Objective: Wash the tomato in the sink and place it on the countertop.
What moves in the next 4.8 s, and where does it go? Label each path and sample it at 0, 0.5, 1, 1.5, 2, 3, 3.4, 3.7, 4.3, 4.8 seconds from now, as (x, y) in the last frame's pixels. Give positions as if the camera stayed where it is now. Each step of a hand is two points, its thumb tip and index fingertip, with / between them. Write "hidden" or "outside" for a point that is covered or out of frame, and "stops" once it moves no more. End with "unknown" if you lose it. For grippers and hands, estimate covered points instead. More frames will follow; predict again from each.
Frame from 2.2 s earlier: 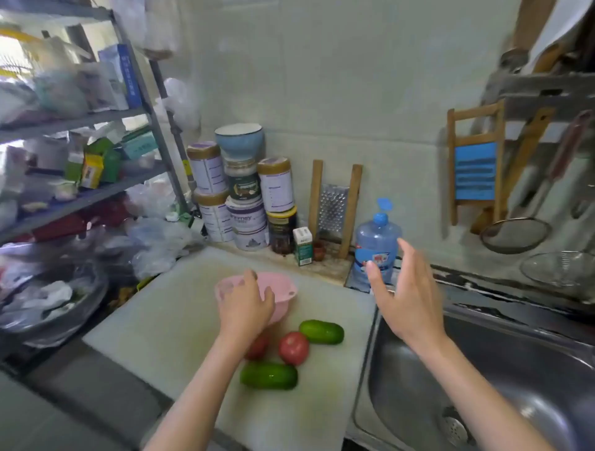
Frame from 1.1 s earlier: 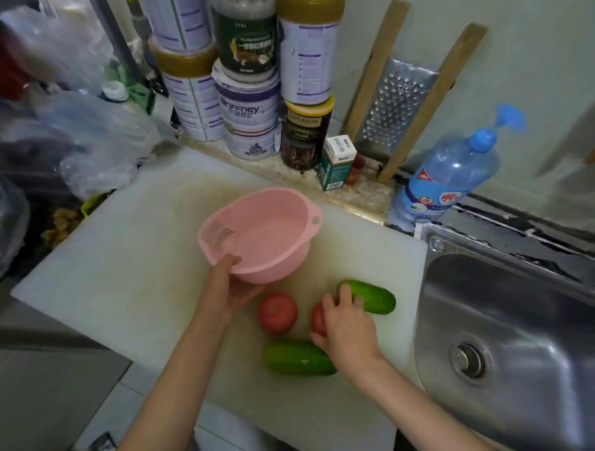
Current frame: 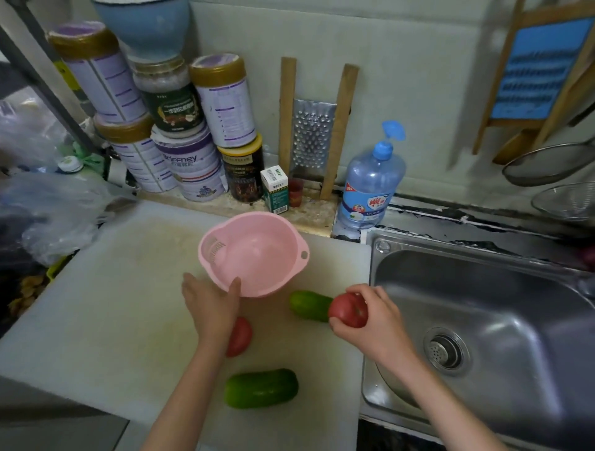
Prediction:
red tomato: (348, 310) (418, 297) (534, 301) outside outside outside outside outside outside outside
left hand: (240, 280)/(190, 276) (404, 282)/(399, 288) (519, 292)/(508, 290) (569, 271)/(564, 282) (566, 268)/(565, 283) (559, 273)/(566, 286) (565, 274)/(589, 291) outside/(587, 267) outside outside
right hand: (329, 321)/(341, 293) (389, 312)/(399, 276) (578, 308)/(582, 284) outside outside (564, 267)/(555, 270) (580, 254)/(562, 268) (588, 259)/(574, 268) (591, 269)/(557, 279) outside/(573, 277)

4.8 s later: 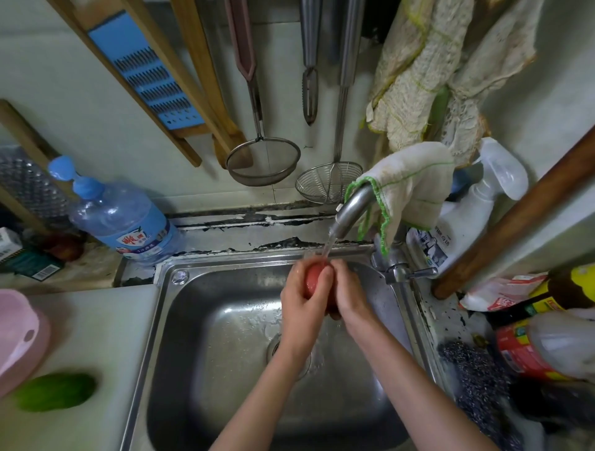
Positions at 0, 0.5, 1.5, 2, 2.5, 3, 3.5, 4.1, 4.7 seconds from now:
red tomato: (320, 281) (320, 271) (324, 279) (323, 274) (311, 271) (319, 276) (319, 287) (331, 284) (317, 281)
left hand: (333, 268)/(331, 256) (296, 252)/(324, 263) (311, 259)/(325, 254) (324, 261)/(328, 251) (281, 249)/(305, 259) (299, 246)/(320, 257) (313, 258)/(331, 265) (321, 251)/(337, 259) (306, 261)/(326, 268)
right hand: (329, 255)/(313, 273) (312, 260)/(322, 257) (323, 242)/(317, 263) (335, 245)/(318, 273) (328, 235)/(316, 259) (320, 231)/(314, 251) (303, 245)/(297, 258) (320, 248)/(312, 256) (325, 280)/(321, 253)

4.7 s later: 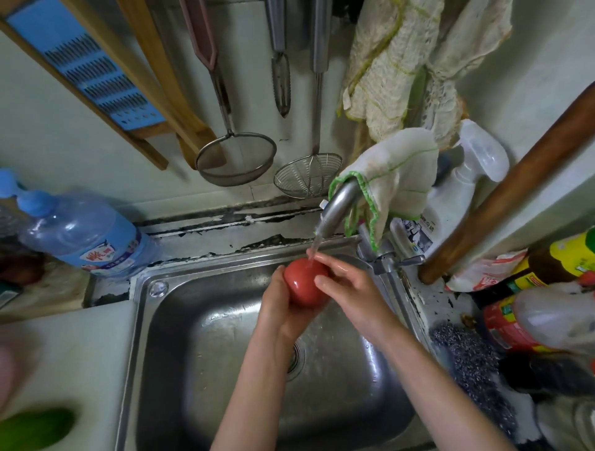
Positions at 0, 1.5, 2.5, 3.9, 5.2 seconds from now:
red tomato: (306, 282) (298, 287) (302, 285) (302, 263) (306, 265)
left hand: (292, 261)/(314, 266) (294, 272)/(312, 272) (276, 268)/(312, 272) (275, 252)/(303, 248) (276, 251)/(306, 249)
right hand: (314, 281)/(308, 253) (293, 277)/(289, 258) (295, 248)/(286, 270) (299, 261)/(305, 254) (293, 255)/(303, 252)

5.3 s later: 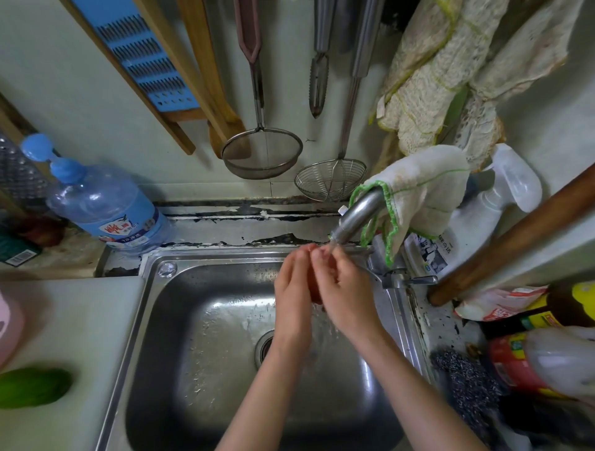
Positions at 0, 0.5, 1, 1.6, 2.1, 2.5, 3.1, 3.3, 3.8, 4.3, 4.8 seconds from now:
red tomato: (314, 277) (316, 277) (316, 274) (311, 277) (316, 280) (322, 278) (310, 270) (329, 293) (319, 289) (317, 287) (313, 285)
left hand: (305, 251)/(321, 246) (296, 251)/(318, 245) (293, 249)/(317, 258) (300, 252)/(316, 256) (328, 275)/(317, 256) (347, 299)/(328, 246) (321, 282)/(312, 249) (343, 318)/(334, 260) (304, 261)/(326, 286) (305, 272)/(322, 277) (305, 269)/(307, 273)
right hand: (315, 249)/(311, 252) (329, 244)/(316, 261) (318, 248)/(316, 257) (315, 250)/(315, 268) (325, 248)/(306, 270) (324, 262)/(324, 250) (302, 262)/(315, 239) (310, 235)/(300, 262) (313, 247)/(299, 262) (323, 248)/(309, 261) (317, 255)/(308, 260)

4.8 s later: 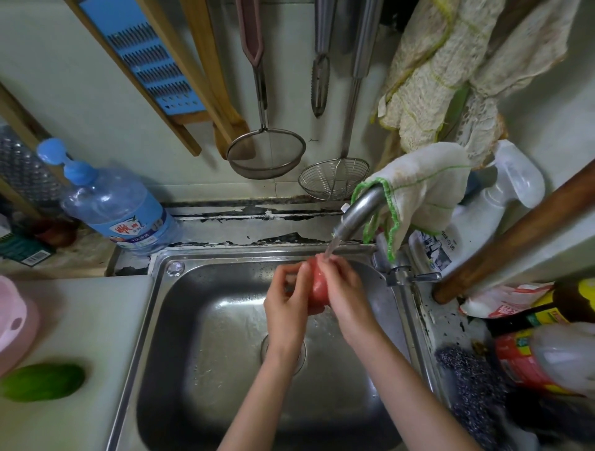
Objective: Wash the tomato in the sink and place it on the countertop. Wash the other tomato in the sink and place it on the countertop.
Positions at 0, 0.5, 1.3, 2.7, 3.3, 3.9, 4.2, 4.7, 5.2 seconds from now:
red tomato: (317, 282) (320, 277) (315, 286) (312, 335) (203, 354) (90, 332) stops
left hand: (309, 267)/(311, 271) (334, 274)/(321, 256) (301, 261)/(322, 277) (335, 351)/(315, 313) (184, 388)/(174, 356) outside outside outside outside
right hand: (321, 253)/(312, 258) (340, 271)/(327, 265) (410, 271)/(401, 272) (312, 328)/(313, 316) (190, 351)/(192, 330) (68, 334)/(87, 307) (70, 327)/(93, 301) (65, 340)/(100, 305) (13, 380)/(28, 350)

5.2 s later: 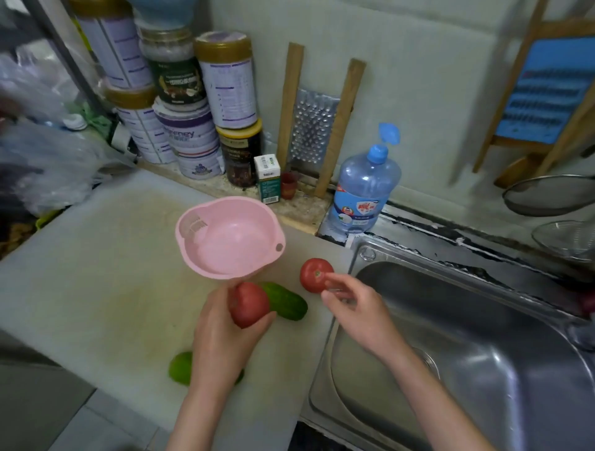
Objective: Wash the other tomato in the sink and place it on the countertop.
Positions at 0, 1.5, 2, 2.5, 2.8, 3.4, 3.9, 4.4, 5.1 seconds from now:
red tomato: (248, 304) outside outside (594, 328) outside (565, 340) (582, 329) (594, 331) (584, 338)
left hand: (272, 316)/(248, 283) outside outside (587, 299)/outside outside/(593, 310) (562, 322)/(567, 315) (585, 314)/(588, 312) (570, 306)/(578, 308) (572, 302)/(588, 317)
right hand: (322, 293)/(322, 274) outside outside outside outside (578, 307)/(547, 312) outside/(588, 306) (578, 311)/(580, 309) outside/(579, 298)

